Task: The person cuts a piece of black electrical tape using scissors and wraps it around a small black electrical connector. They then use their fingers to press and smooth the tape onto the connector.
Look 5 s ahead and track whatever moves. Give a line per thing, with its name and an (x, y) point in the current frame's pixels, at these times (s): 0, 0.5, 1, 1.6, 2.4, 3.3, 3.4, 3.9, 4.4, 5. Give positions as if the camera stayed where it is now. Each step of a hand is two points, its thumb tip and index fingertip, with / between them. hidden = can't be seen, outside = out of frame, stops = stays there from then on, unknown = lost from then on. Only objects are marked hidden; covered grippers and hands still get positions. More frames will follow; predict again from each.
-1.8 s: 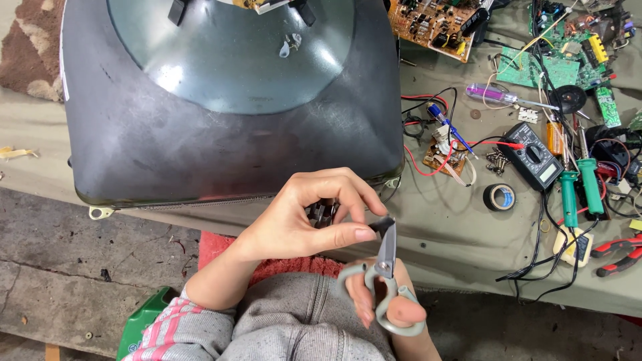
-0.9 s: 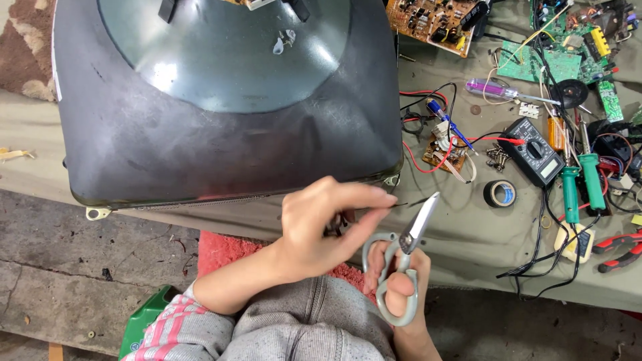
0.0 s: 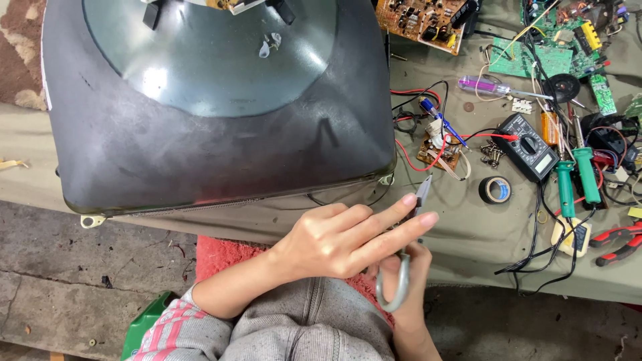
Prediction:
grey-handled scissors: (403, 257) (403, 287) (402, 287) (477, 321) (478, 202) (463, 187) (455, 186) stops
small black connector: (329, 225) (329, 224) (331, 221) (326, 207) (335, 202) (336, 242) (332, 237) (321, 243) (287, 227) (328, 205)
strip of black tape: (399, 214) (401, 238) (391, 231) (378, 197) (388, 189) (398, 224) (393, 221) (374, 242) (382, 202) (430, 275)
strip of black tape: (401, 254) (402, 261) (399, 261) hidden hidden (474, 170) (468, 170) stops
left hand: (394, 238)/(427, 217) (374, 235)/(397, 219) (377, 235)/(374, 238) (362, 200)/(359, 202) (370, 199)/(379, 193) (370, 215)/(384, 231) (365, 211)/(383, 234) (353, 225)/(371, 243) (308, 195)/(348, 205) (325, 217)/(339, 194)
right hand: (377, 247)/(372, 272) (456, 311)/(354, 290) (456, 295)/(398, 320) (527, 340)/(462, 345) (462, 210)/(487, 220) (447, 199)/(468, 204) (446, 203)/(468, 202) (384, 222)/(382, 222) (398, 191)/(398, 194) (410, 277)/(394, 260)

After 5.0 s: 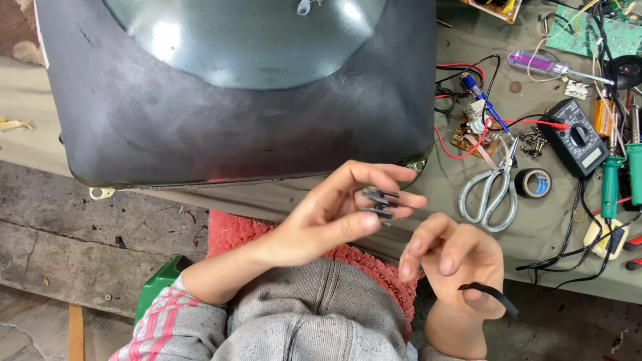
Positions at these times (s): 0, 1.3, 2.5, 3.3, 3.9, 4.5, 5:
small black connector: (377, 204) (409, 218) (410, 213) (409, 207) (411, 205) (407, 203) (405, 205)
strip of black tape: (492, 294) (419, 233) (421, 224) (418, 218) (419, 221) (414, 222) (413, 219)
left hand: (374, 219)/(391, 192) (396, 233)/(407, 218) (399, 231)/(412, 221) (399, 222)/(410, 215) (403, 223)/(410, 211) (397, 221)/(406, 213) (392, 225)/(403, 215)
right hand: (467, 294)/(445, 270) (428, 240)/(424, 232) (417, 233)/(425, 232) (411, 232)/(418, 219) (412, 236)/(415, 214) (412, 238)/(409, 218) (411, 254)/(415, 218)

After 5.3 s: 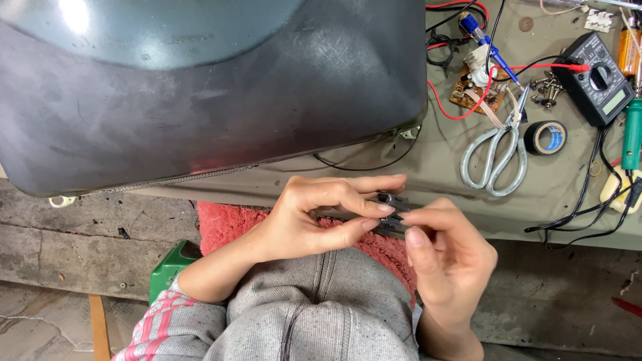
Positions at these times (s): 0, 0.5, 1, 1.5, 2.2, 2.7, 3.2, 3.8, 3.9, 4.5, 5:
small black connector: (390, 212) (387, 213) (383, 215) (384, 213) (378, 215) (378, 215) (377, 212) (375, 206) stops
strip of black tape: (395, 218) (393, 220) (395, 222) (394, 224) (387, 225) (379, 233) (381, 230) (379, 231) (379, 229) (375, 231) (378, 215)
left hand: (375, 225)/(384, 212) (371, 230)/(382, 218) (368, 232)/(381, 226) (363, 231)/(382, 226) (357, 232)/(376, 228) (356, 236)/(377, 228) (359, 231)/(376, 224) (360, 225)/(375, 215) (364, 225)/(377, 212) (361, 223)/(373, 213) (356, 223)/(373, 216)
right hand: (411, 230)/(405, 220) (413, 228)/(419, 219) (411, 224)/(411, 218) (402, 224)/(406, 219) (399, 226)/(409, 220) (394, 227)/(398, 229) (390, 234)/(394, 238) (381, 242)/(390, 237) (380, 241)/(396, 230) (377, 240)/(392, 215) (396, 224)/(407, 213)

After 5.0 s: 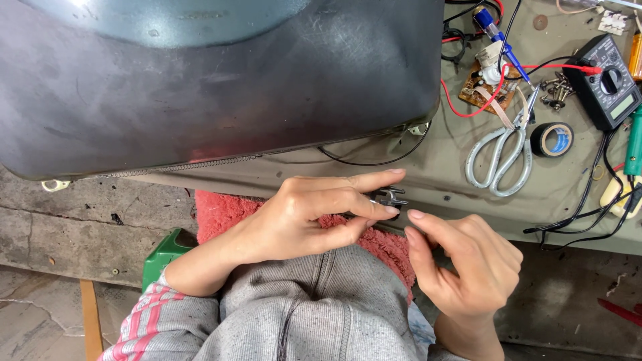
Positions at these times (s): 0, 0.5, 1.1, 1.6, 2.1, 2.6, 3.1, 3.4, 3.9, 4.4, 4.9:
small black connector: (387, 201) (388, 203) (390, 206) (387, 212) (384, 205) (396, 206) (399, 212) (400, 217) (395, 223) (392, 219) (383, 221)
strip of black tape: (393, 215) (390, 223) (390, 226) (389, 226) (370, 206) (390, 216) (396, 222) (401, 229) (394, 238) (392, 233) (381, 233)
left hand: (369, 222)/(388, 215) (368, 223)/(385, 218) (372, 226)/(390, 219) (374, 227)/(385, 217) (365, 198)/(378, 191) (379, 212)/(391, 201) (383, 221)/(399, 209) (384, 225)/(401, 220) (376, 238)/(397, 230) (374, 233)/(392, 228) (367, 226)/(388, 225)
right hand: (409, 223)/(421, 213) (399, 225)/(405, 216) (405, 219)/(404, 218) (432, 228)/(425, 219) (417, 245)/(405, 226) (405, 227)/(407, 206) (405, 231)/(405, 222) (411, 235)/(407, 225) (412, 238)/(405, 248) (414, 236)/(401, 223) (390, 243)/(391, 240)

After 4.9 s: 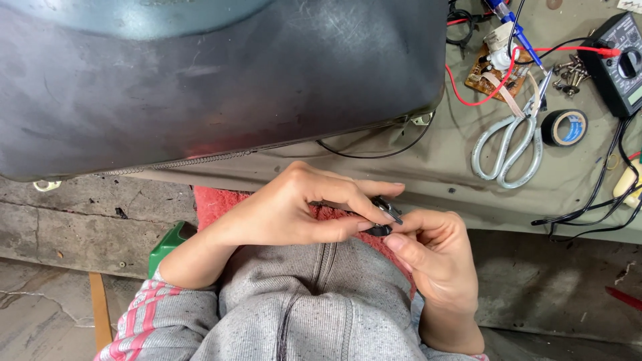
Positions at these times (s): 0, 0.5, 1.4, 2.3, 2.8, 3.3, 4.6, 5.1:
small black connector: (382, 218) (376, 208) (363, 261) (375, 220) (380, 223) (380, 216) (375, 199) (379, 195)
strip of black tape: (379, 231) (373, 215) (383, 282) (370, 234) (368, 238) (367, 230) (366, 207) (359, 196)
left hand: (364, 225)/(386, 224) (359, 204)/(389, 198) (355, 241)/(400, 146) (358, 235)/(362, 225) (356, 235)/(369, 214) (354, 223)/(364, 213) (357, 208)/(355, 205) (359, 201)/(360, 178)
right hand: (389, 240)/(391, 236) (403, 220)/(405, 245) (387, 267)/(369, 229) (371, 234)/(396, 214) (380, 239)/(402, 225) (384, 233)/(400, 223) (378, 219)/(388, 210) (373, 215)/(396, 206)

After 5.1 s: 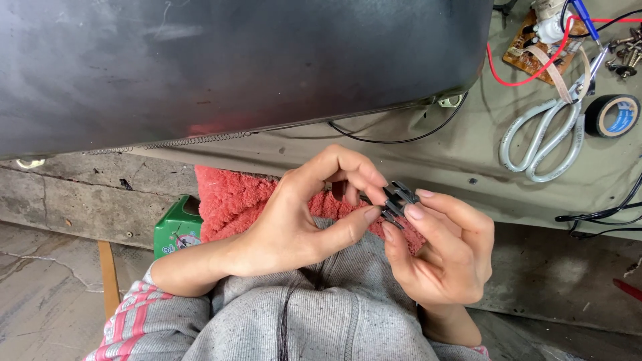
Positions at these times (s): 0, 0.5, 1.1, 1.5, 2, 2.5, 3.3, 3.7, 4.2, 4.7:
small black connector: (398, 201) (411, 197) (410, 200) (405, 202) (408, 196) (408, 194) (412, 192) (412, 189) (405, 192) (404, 191)
strip of black tape: (374, 201) (376, 190) (387, 198) hidden hidden hidden hidden hidden hidden hidden
left hand: (375, 209)/(379, 182) (348, 196)/(347, 179) (370, 214)/(366, 195) (357, 246)/(379, 211) (373, 242)/(395, 212) (372, 230)/(392, 198) (383, 234)/(403, 201) (389, 220)/(403, 193) (373, 200)/(371, 172) (375, 201)/(368, 181)
right hand: (389, 220)/(418, 212) (406, 214)/(435, 205) (394, 216)/(426, 214) (395, 219)/(417, 213) (408, 208)/(421, 209) (392, 208)/(414, 207) (404, 205)/(421, 206) (404, 205)/(416, 204) (392, 201)/(412, 200) (394, 200)/(410, 201)

